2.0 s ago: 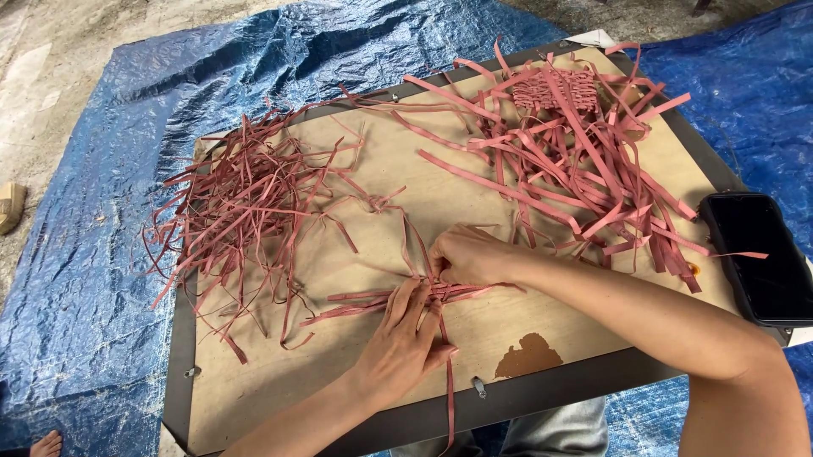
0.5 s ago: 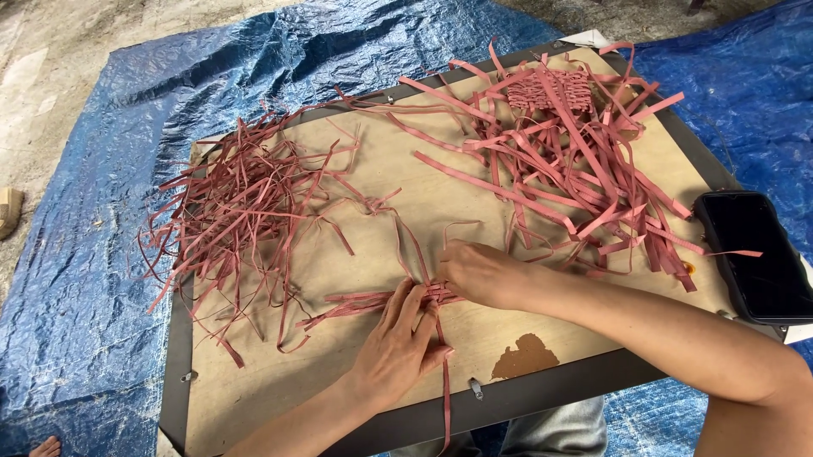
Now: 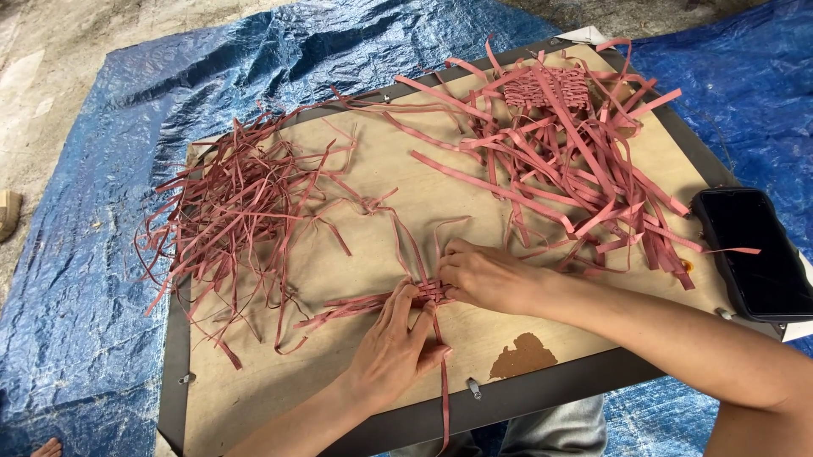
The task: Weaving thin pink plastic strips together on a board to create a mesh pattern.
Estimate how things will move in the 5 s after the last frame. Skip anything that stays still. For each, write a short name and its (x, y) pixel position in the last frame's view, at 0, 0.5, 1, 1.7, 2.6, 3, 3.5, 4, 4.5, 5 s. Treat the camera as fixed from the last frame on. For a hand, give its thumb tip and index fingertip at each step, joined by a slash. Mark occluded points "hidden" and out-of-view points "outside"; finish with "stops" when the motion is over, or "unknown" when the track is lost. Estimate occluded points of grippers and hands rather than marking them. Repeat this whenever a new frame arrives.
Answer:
thin pink plastic strip: hidden hidden hidden hidden hidden hidden hidden hidden (337, 220) (359, 246)
left hand: (446, 348)/(430, 312) (446, 350)/(428, 314) (449, 349)/(426, 305) (447, 351)/(424, 307) (449, 352)/(425, 306) (450, 353)/(434, 296) stops
right hand: (453, 291)/(449, 281) (443, 305)/(442, 291) (441, 306)/(438, 295) (437, 308)/(433, 299) (434, 307)/(436, 301) (450, 293)/(450, 278) (322, 193)/(331, 198) (314, 198)/(325, 203) (392, 181)/(410, 185) (399, 253)/(388, 253)

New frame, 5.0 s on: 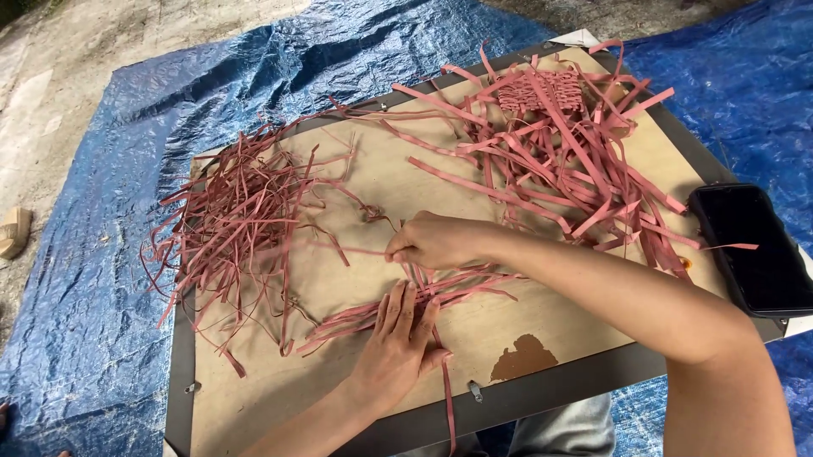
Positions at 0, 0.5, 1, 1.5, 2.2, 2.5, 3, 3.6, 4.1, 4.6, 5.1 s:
thin pink plastic strip: (362, 251) (371, 215) (345, 225) (361, 236) (380, 220) (375, 247) (408, 273) (399, 277) (391, 283) (380, 290) (379, 290)
right hand: (402, 258)/(391, 258) (423, 224)/(422, 234) (392, 224)/(379, 229) (405, 252)/(404, 258) (403, 248)/(397, 255) (411, 258)/(398, 260) (432, 256)/(416, 274) (438, 273)/(426, 275) (445, 286)/(442, 288) (432, 252)/(431, 259) (462, 266)/(462, 270)

